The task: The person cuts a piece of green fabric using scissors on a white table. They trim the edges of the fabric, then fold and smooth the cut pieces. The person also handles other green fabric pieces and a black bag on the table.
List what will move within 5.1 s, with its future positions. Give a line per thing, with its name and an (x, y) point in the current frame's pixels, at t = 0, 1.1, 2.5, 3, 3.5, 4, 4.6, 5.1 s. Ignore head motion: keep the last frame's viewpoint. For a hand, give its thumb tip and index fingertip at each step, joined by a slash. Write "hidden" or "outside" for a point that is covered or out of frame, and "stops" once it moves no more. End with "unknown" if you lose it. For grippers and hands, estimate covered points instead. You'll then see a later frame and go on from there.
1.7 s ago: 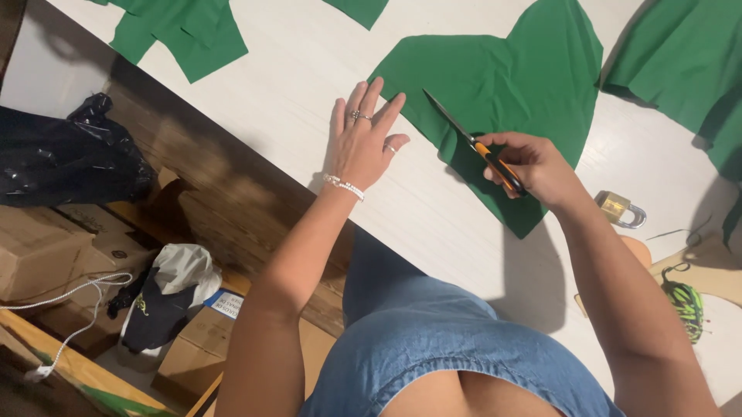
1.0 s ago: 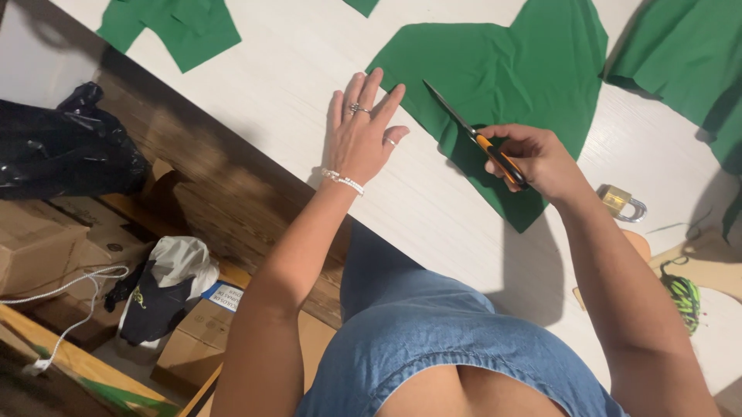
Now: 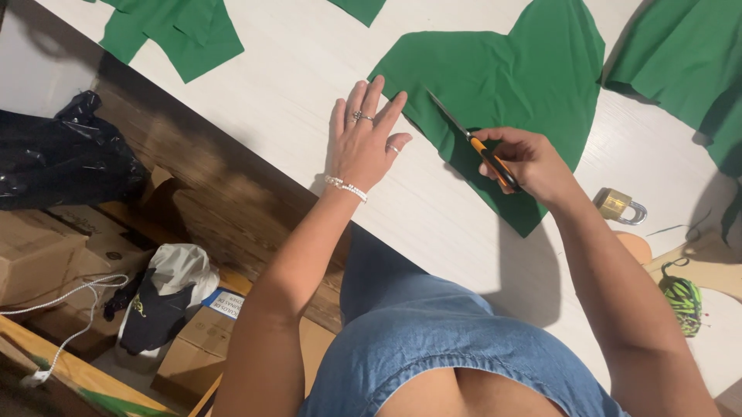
orange-handled scissors: (474, 141) (460, 126) (449, 114) (442, 105) hidden hidden (584, 277) hidden
large fan-shaped green fabric: (510, 102) (510, 102) (510, 102) (510, 102) (508, 93) (539, 89) (519, 76) (519, 76)
long green fabric strip: hidden hidden hidden hidden hidden (464, 144) (463, 150) (381, 97)
left hand: (408, 134)/(403, 96) (410, 135)/(403, 94) (410, 134)/(402, 94) (409, 135)/(402, 94) (441, 119)/(443, 82) (507, 98)/(520, 72) (397, 61)/(389, 57) (302, 26)/outside
right hand: (482, 170)/(470, 140) (469, 155)/(462, 124) (452, 144)/(447, 112) (448, 135)/(441, 103) unknown

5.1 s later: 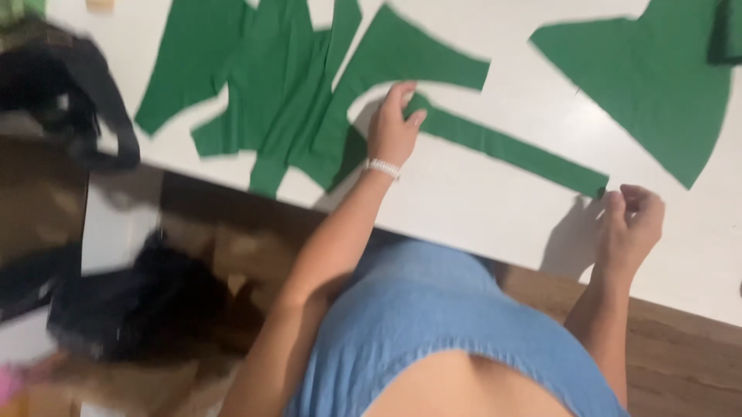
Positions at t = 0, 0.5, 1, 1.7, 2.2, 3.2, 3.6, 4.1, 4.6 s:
long green fabric strip: (508, 148) (529, 117) (538, 117) (595, 188) (599, 199) (594, 197) (590, 197) (592, 196) (602, 197)
left hand: (421, 115)/(416, 88) (425, 61)/(422, 37) (428, 75)/(433, 48) (512, 124)/(528, 103) (520, 133)/(537, 110) (521, 136)/(528, 116) (516, 134)/(525, 122) (515, 134)/(523, 121) (526, 132)/(535, 122)
right hand: (618, 197)/(623, 191) (609, 161)/(621, 174) (638, 151)/(649, 155) (681, 247)/(692, 241) (689, 259)/(699, 255) (688, 255)/(710, 250) (676, 252)/(709, 251) (693, 256)/(724, 257) (705, 258)/(727, 258)

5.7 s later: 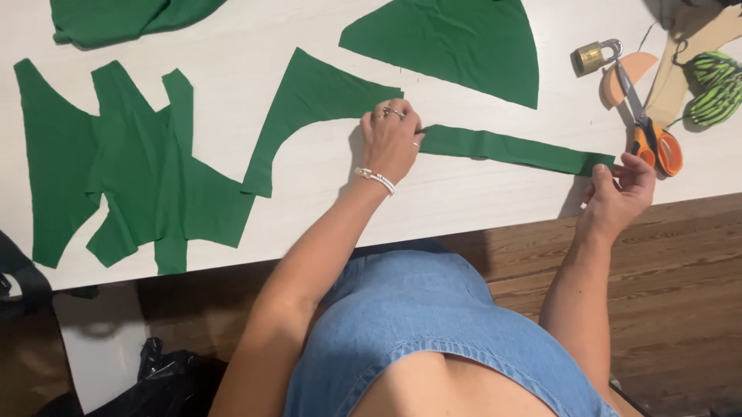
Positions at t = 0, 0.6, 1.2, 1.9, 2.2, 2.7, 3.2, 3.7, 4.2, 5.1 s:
long green fabric strip: (510, 149) (398, 104) stops
small thong-shaped green fabric piece: (307, 93) (317, 86) (325, 94) stops
wide T-shaped green fabric piece: (141, 171) (141, 171) (141, 171) (141, 171) (145, 185) (116, 191) (118, 188) (123, 189) (139, 190) (154, 187)
hourglass-shaped green fabric piece: (67, 160) (67, 160) (67, 160) (28, 149) outside stops
left hand: (420, 136)/(417, 129) (284, 83)/(277, 68) (42, 182)/(35, 173) (29, 184)/(41, 164) (122, 204)/(107, 203) (56, 217)/(45, 190) (38, 226)/(29, 210) (43, 230)/(34, 215) (58, 227)/(48, 216) (64, 220)/(58, 215)
right hand: (601, 165)/(623, 158) (488, 118)/(504, 109) (507, 131)/(527, 123) (409, 186)/(422, 176) (403, 190)/(409, 182) (402, 191)/(408, 183) (404, 191)/(409, 185) (409, 190)/(410, 185) (407, 189)/(408, 186) (286, 200)/(285, 194)

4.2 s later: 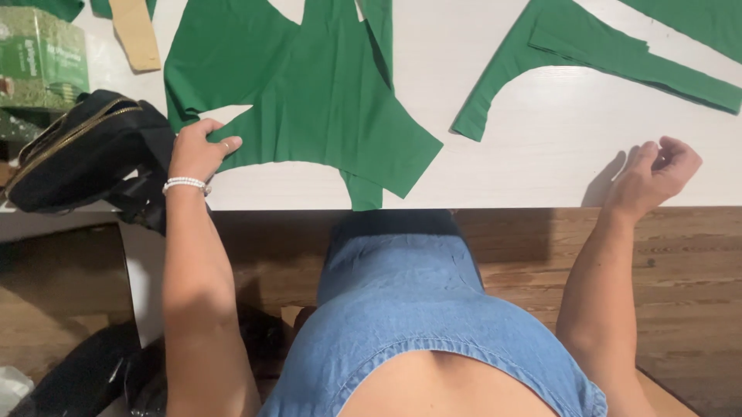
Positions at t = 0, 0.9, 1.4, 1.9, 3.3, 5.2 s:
long green fabric strip: (635, 65) (635, 65) (623, 55) (547, 28) (468, 58) hidden
small thong-shaped green fabric piece: (536, 41) (536, 41) (536, 41) (545, 32) (465, 57) (380, 19)
wide T-shaped green fabric piece: (325, 114) (325, 115) (324, 113) (321, 106) (99, 113) (555, 64)
left hand: (238, 141)/(224, 129) (231, 136)/(225, 130) (235, 136)/(218, 131) (240, 138)/(222, 128) (6, 109)/outside unknown
right hand: (655, 146)/(663, 143) (524, 141)/(526, 134) (661, 91)/(683, 75) (516, 78)/(534, 41) (462, 85)/(456, 58) (658, 118)/(669, 117)

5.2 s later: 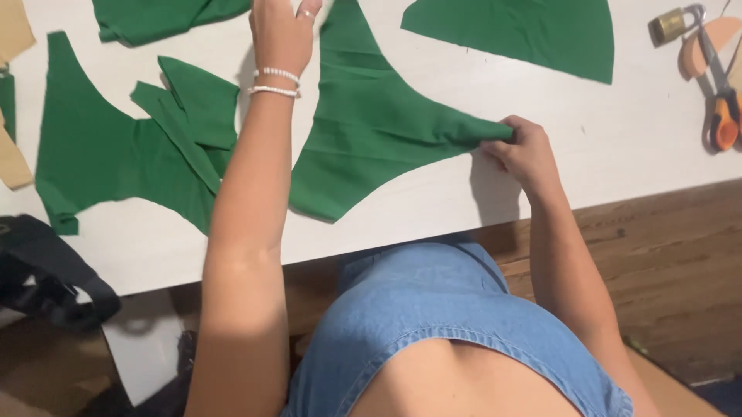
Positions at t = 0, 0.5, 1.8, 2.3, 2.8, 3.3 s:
large fan-shaped green fabric: (527, 29) (527, 29) (527, 29) (527, 29) (527, 29) (569, 48)
wide T-shaped green fabric piece: (369, 125) (392, 126) (377, 123) (347, 116) stops
right hand: (488, 149)/(495, 148) (521, 118)/(524, 122) (574, 153)/(584, 135) (531, 96)/(554, 54) (644, 97)/(661, 71) (665, 80)/(678, 74)

